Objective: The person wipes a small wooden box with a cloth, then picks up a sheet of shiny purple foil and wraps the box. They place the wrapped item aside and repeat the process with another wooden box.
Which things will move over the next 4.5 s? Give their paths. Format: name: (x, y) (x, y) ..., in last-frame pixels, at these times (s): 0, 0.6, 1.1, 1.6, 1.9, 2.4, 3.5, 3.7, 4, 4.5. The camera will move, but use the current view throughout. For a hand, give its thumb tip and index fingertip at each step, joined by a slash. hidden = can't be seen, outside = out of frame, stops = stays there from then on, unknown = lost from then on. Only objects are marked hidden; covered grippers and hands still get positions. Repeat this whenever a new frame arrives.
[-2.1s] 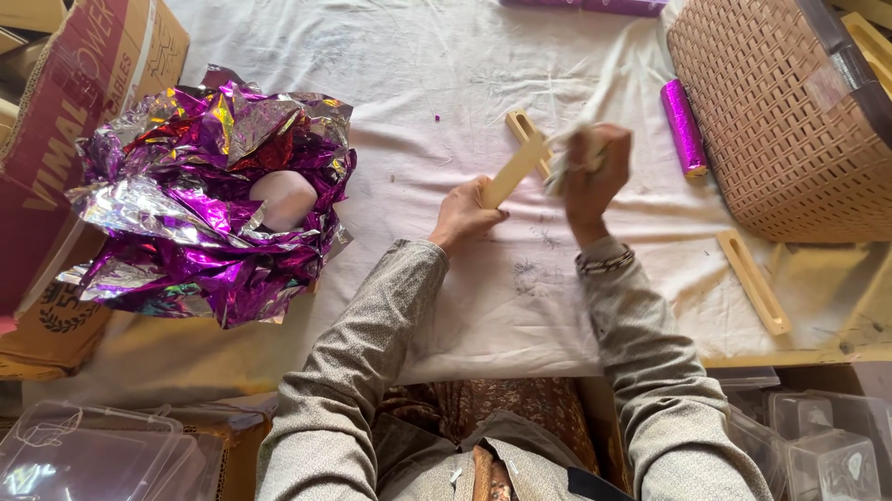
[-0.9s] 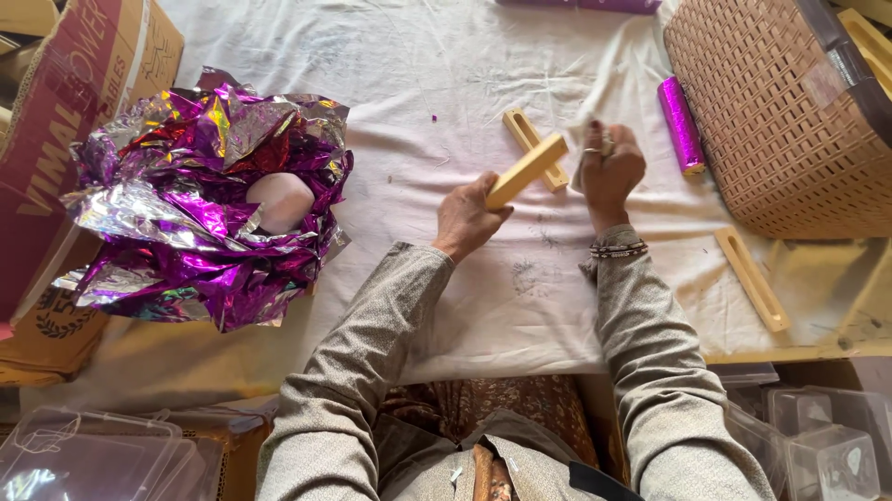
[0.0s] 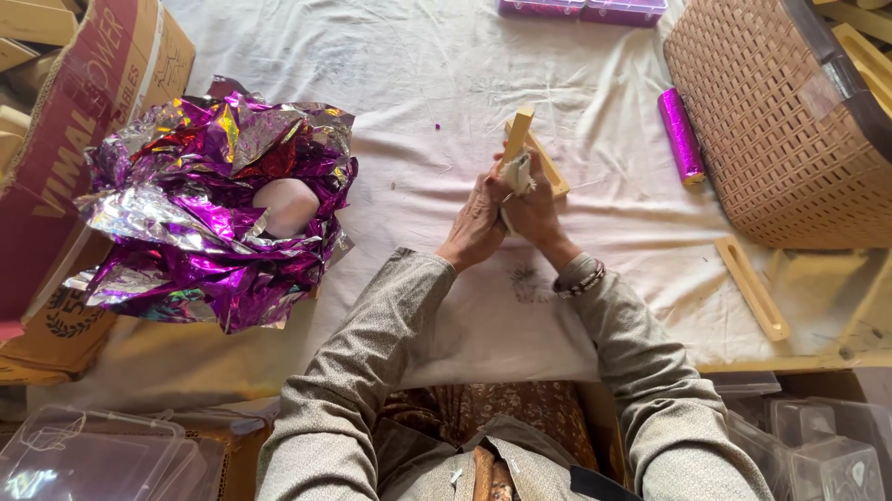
grooved wooden box half: (517, 139) (504, 188) (537, 167) (522, 173) (538, 168) (543, 168) (521, 194) (528, 162) (530, 167) (533, 175)
white wiping cloth: (516, 177) (571, 169) (499, 213) (587, 154) (493, 204) (502, 207) (570, 155) (603, 152) (504, 210) (584, 156)
left hand: (504, 196)/(507, 164) (492, 202)/(488, 155) (492, 211)/(497, 205) (513, 205)/(504, 205) (510, 218)/(502, 200) (507, 226)/(508, 209) (506, 186)/(517, 199) (504, 185)/(512, 174) (509, 218)/(505, 201) (510, 198)/(519, 193)
right hand: (507, 168)/(516, 142) (521, 188)/(521, 170) (465, 236)/(474, 204) (585, 134)/(589, 139) (481, 200)/(491, 184) (498, 193)/(520, 165) (558, 146)/(568, 143) (606, 126)/(602, 139) (502, 199)/(511, 184) (581, 140)/(586, 140)

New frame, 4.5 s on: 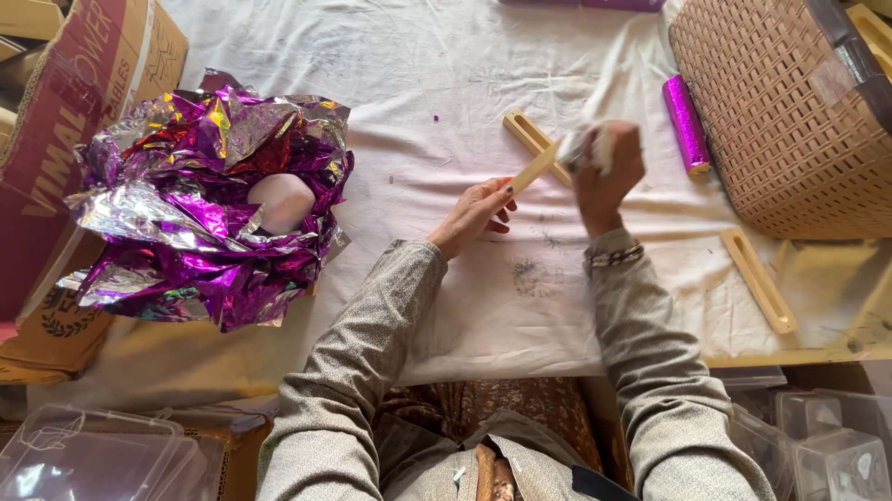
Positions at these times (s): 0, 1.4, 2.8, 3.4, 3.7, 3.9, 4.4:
grooved wooden box half: (534, 168) (458, 138) (447, 160) stops
grooved wooden box half: (537, 145) (525, 138) (532, 177) (533, 184) (511, 183) (537, 156) (520, 163)
white wiping cloth: (585, 149) (559, 152) (600, 136) (587, 142) (559, 160) (484, 194) (528, 179)
left hand: (510, 192)/(520, 187) (445, 157)/(445, 143) (500, 180)/(509, 202) (517, 185)/(530, 183) (493, 171)/(511, 188) (486, 191)/(496, 194) (499, 186)/(510, 191)
right hand: (582, 132)/(587, 132) (535, 162)/(555, 143) (599, 121)/(596, 130) (590, 122)/(584, 133) (542, 151)/(551, 144) (477, 188)/(488, 170) (518, 172)/(530, 162)

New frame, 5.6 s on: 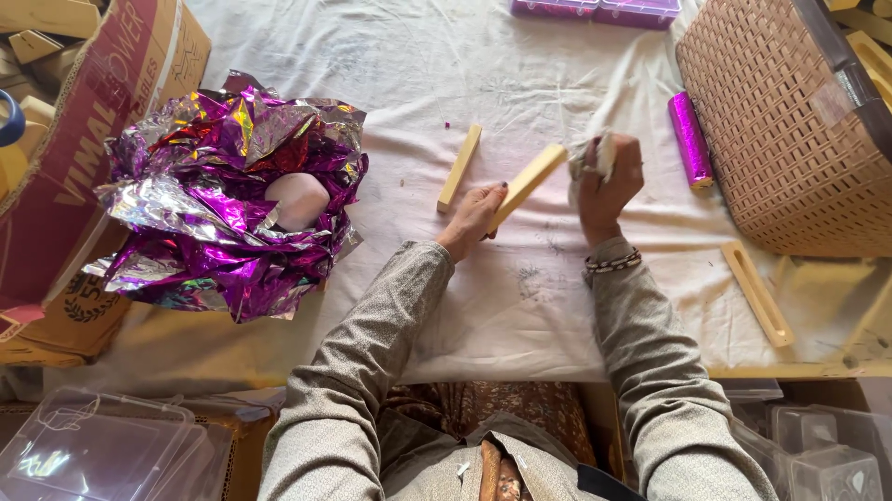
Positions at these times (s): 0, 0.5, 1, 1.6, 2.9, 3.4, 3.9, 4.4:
grooved wooden box half: (459, 167) (459, 167) (459, 167) (459, 167) (459, 167) (459, 167) (459, 167) (476, 135)
grooved wooden box half: (527, 184) (537, 184) (470, 139) (521, 173) (558, 171) (553, 172) (527, 156) (511, 174)
white wiping cloth: (591, 159) (583, 170) (509, 212) (587, 182) (517, 197) (495, 221) (579, 176) (559, 185)
left hand: (504, 188)/(511, 204) (524, 193)/(528, 196) (464, 152)/(472, 144) (504, 192)/(505, 183) (514, 199)/(523, 205) (510, 200)/(519, 200) (509, 187)/(513, 165) (497, 197)/(490, 143)
right hand: (582, 146)/(585, 144) (591, 137)/(588, 151) (490, 204)/(494, 174) (575, 160)/(570, 160) (505, 184)/(516, 178) (493, 203)/(504, 186) (603, 130)/(584, 145) (518, 190)/(515, 157)

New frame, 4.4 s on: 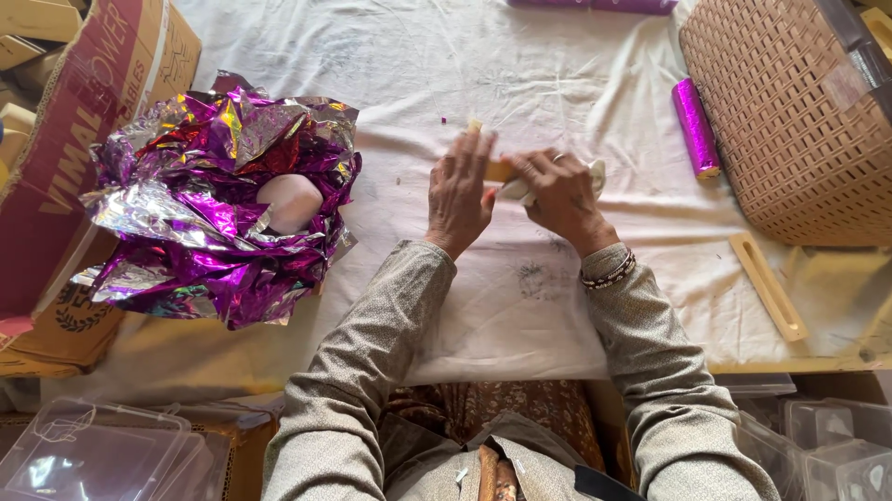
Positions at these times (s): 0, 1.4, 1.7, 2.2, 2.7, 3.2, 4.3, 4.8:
grooved wooden box half: (471, 131) (469, 170) (469, 170) (469, 170) (469, 170) (469, 170) (479, 176) (490, 179)
grooved wooden box half: (509, 168) (535, 166) (525, 194) (537, 201) (560, 167) (509, 159) (510, 154) (492, 166)
white wiping cloth: (557, 178) (533, 190) (556, 181) (571, 157) (512, 201) (577, 183) (633, 169) (633, 169)
left hand: (495, 192)/(486, 138) (519, 199)/(523, 183) (526, 231)/(525, 201) (531, 241)/(533, 204) (520, 231)/(520, 209) (501, 188)/(480, 185) (474, 189)/(463, 159) (472, 184)/(472, 135)
right hand: (516, 185)/(512, 152) (534, 170)/(545, 170) (545, 158)/(554, 170) (559, 143)/(563, 148) (500, 191)/(515, 180) (590, 137)/(589, 153) (530, 169)/(535, 153) (522, 177)/(516, 160)

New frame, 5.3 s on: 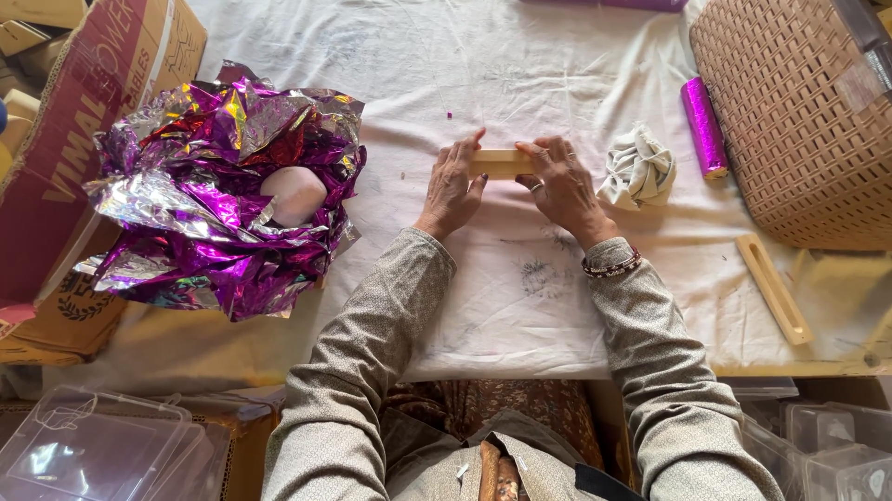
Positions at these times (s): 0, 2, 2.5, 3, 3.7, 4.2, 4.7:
shiny purple foil sheet: (286, 121) (286, 121) (286, 121) (286, 121) (286, 121) (297, 115) (305, 91)

